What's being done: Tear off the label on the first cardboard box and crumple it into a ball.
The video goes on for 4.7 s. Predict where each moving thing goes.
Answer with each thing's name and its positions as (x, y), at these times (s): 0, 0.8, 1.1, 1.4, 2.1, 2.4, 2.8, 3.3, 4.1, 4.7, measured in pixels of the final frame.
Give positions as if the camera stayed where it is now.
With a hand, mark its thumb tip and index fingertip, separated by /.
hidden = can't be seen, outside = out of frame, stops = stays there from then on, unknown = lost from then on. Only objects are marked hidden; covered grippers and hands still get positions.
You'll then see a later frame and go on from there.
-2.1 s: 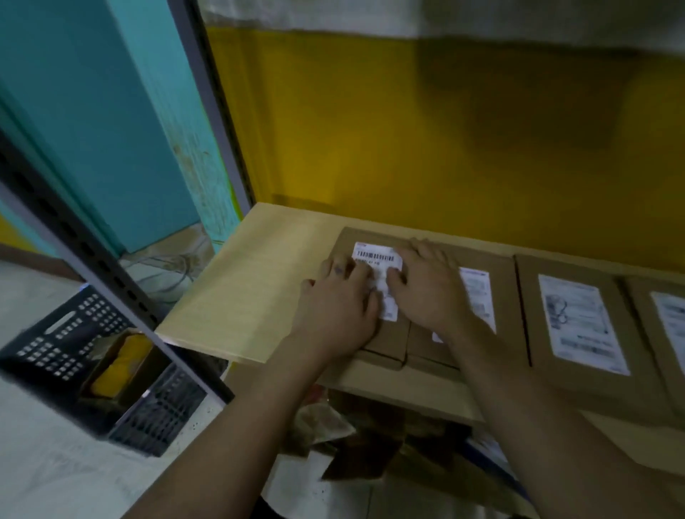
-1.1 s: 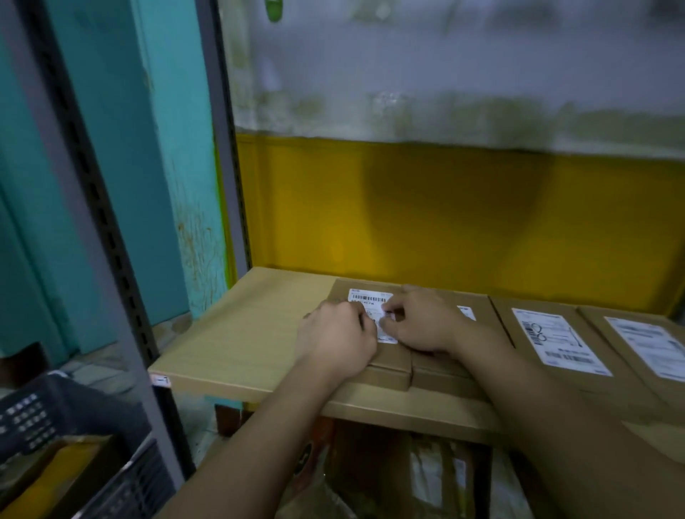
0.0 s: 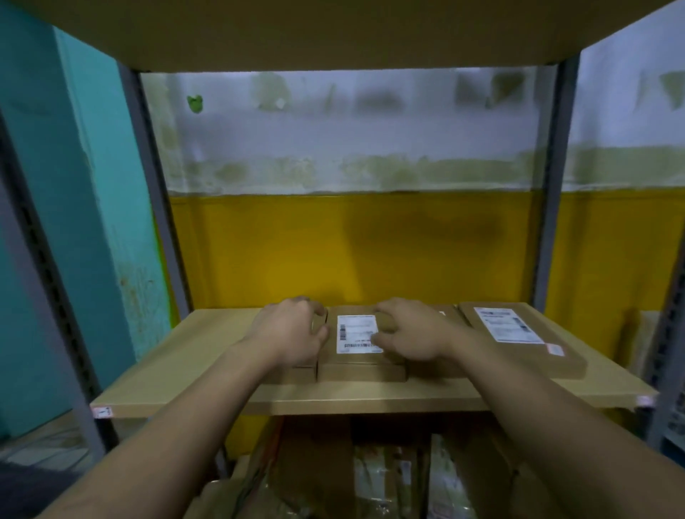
left hand: (330, 320)/(325, 305) (298, 304)/(293, 315) (290, 300)/(282, 315) (288, 301)/(275, 313) (282, 303)/(272, 318) (275, 309)/(266, 319) (277, 308)/(276, 317) (269, 316)/(276, 318) (267, 315)/(269, 320) (266, 315)/(266, 320)
right hand: (369, 335)/(370, 309) (297, 315)/(302, 313) (287, 301)/(292, 304) (286, 308)/(283, 307) (284, 316)/(277, 315) (274, 320)/(261, 315) (273, 319)/(265, 318) (271, 319)/(265, 319) (271, 319)/(264, 321) (270, 323)/(270, 325)

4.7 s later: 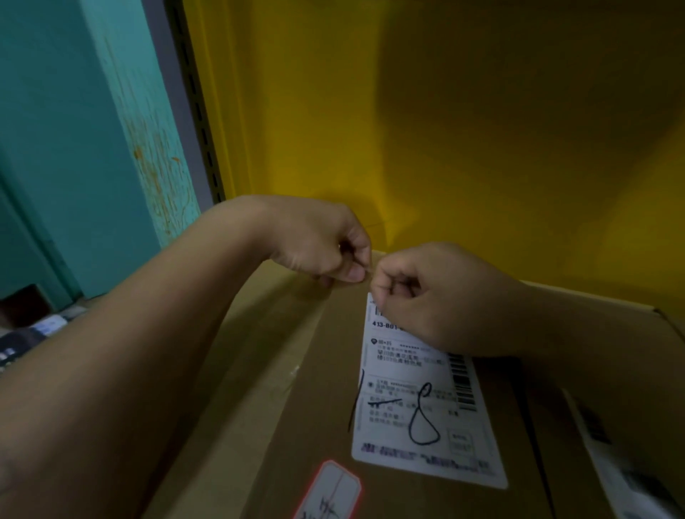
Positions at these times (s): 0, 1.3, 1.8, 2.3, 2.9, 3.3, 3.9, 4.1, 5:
left hand: (363, 273)/(362, 283) (367, 276)/(372, 284) (367, 277)/(368, 285) (370, 278)/(374, 285) (370, 274)/(371, 271) (402, 295)/(392, 304) (371, 294)/(378, 286) (364, 302)/(392, 306) (380, 275)/(395, 290)
right hand: (375, 300)/(376, 309) (379, 294)/(368, 297) (386, 295)/(363, 290) (396, 287)/(378, 293) (410, 271)/(405, 288) (418, 277)/(407, 290) (408, 267)/(397, 287) (410, 266)/(413, 295) (421, 276)/(413, 295)

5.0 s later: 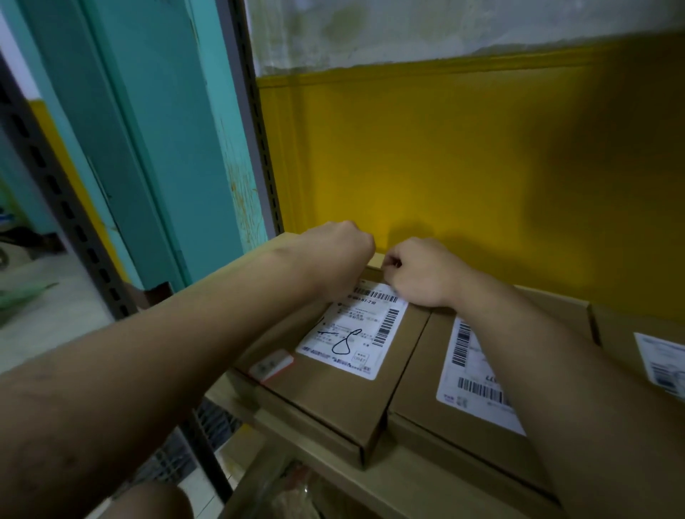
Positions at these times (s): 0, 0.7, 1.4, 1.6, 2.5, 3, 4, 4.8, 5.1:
left hand: (349, 261)/(349, 266) (362, 275)/(347, 271) (348, 261)/(347, 268) (350, 261)/(353, 260) (356, 266)/(359, 265) (354, 265)/(358, 255) (345, 271)/(353, 271) (343, 273)/(357, 263) (339, 263)/(351, 258)
right hand: (387, 266)/(382, 280) (373, 262)/(390, 285) (382, 264)/(383, 281) (382, 267)/(383, 281) (378, 260)/(391, 281) (380, 262)/(389, 281) (376, 252)/(393, 282) (377, 253)/(393, 282) (380, 255)/(399, 280)

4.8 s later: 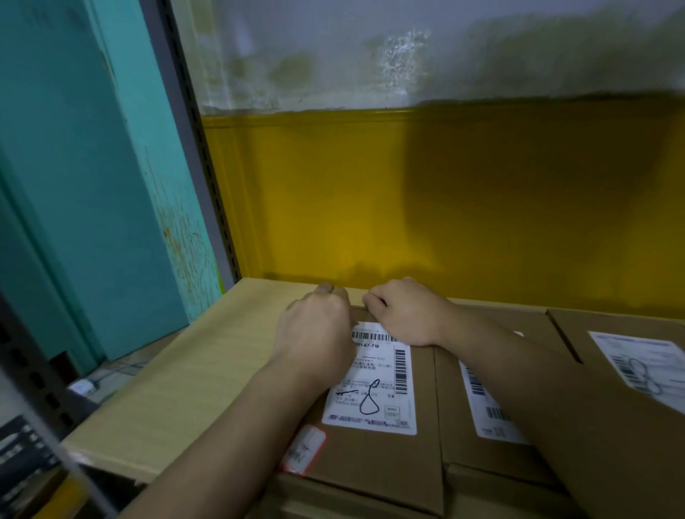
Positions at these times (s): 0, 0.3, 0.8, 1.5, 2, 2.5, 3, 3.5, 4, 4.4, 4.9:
left hand: (337, 319)/(347, 306) (333, 310)/(350, 304) (359, 306)/(354, 312) (364, 302)/(363, 299) (371, 309)/(366, 312) (369, 313)/(370, 320) (368, 323)/(375, 329) (367, 319)/(375, 329) (402, 325)/(398, 294) (397, 320)/(396, 315) (395, 326)/(406, 325)
right hand: (361, 291)/(383, 318) (362, 292)/(387, 315) (364, 293)/(386, 316) (362, 294)/(383, 316) (363, 294)/(381, 314) (361, 291)/(381, 316) (366, 296)/(380, 315) (365, 292)/(383, 314) (378, 299)/(385, 313) (369, 296)/(385, 315) (370, 294)/(396, 312)

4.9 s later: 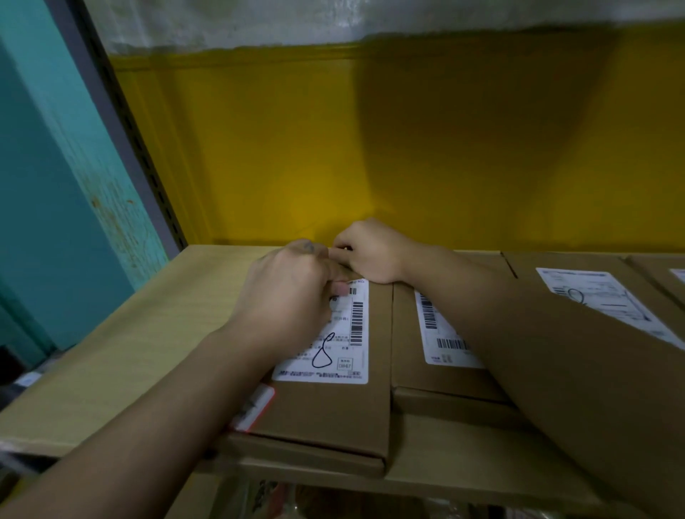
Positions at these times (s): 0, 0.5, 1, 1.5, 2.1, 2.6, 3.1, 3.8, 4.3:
brown cardboard box with red-edged sticker: (317, 358) (317, 358) (317, 358) (316, 356) (316, 352) (301, 351) (304, 362) (275, 298) (276, 312)
white shipping label: (332, 332) (332, 333) (333, 334) (329, 332) (331, 327) (316, 321) (323, 338) (276, 285) (284, 303)
left hand: (346, 278)/(359, 276) (348, 281)/(360, 281) (344, 275)/(356, 283) (335, 269)/(343, 277) (321, 262)/(338, 266) (302, 240)/(316, 203) (333, 265)/(331, 273) (256, 234)/(243, 244) (264, 234)/(272, 245)
right hand: (323, 250)/(350, 266) (325, 250)/(352, 266) (320, 249)/(345, 267) (324, 245)/(338, 260) (329, 232)/(341, 242) (315, 225)/(345, 241) (302, 223)/(339, 250) (265, 271)/(261, 247) (241, 292)/(240, 244)

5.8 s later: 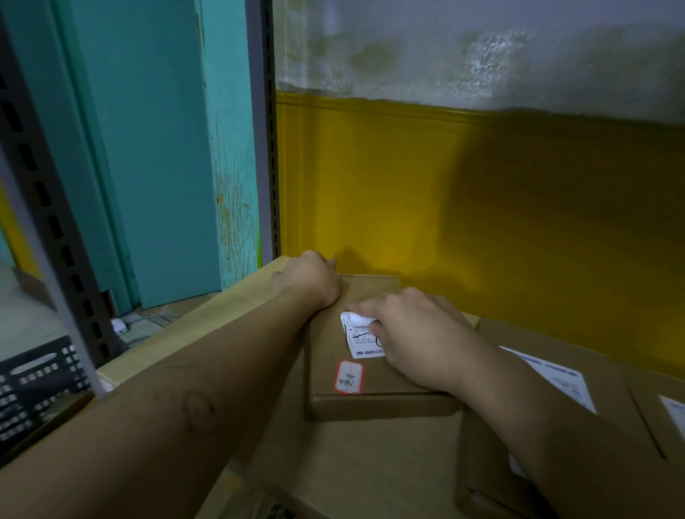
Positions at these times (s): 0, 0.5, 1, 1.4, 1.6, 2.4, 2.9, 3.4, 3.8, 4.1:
white shipping label: (363, 334) (372, 329) (364, 329) (366, 322) (370, 321) (362, 330) (368, 324) stops
left hand: (331, 256)/(324, 271) (330, 258)/(325, 272) (330, 258)/(321, 271) (331, 261)/(327, 279) (330, 258)/(327, 278) (329, 260)/(327, 276) (329, 258)/(325, 275) (341, 253)/(325, 279) (363, 255)/(328, 273) (367, 264)/(327, 273)
right hand: (374, 320)/(349, 305) (370, 300)/(360, 268) (363, 333)/(382, 332) (370, 316)/(358, 299) (372, 310)/(365, 285) (332, 307)/(361, 274) (375, 281)/(368, 276) (389, 294)/(368, 278) (387, 294)/(373, 284) (379, 288)/(370, 282)

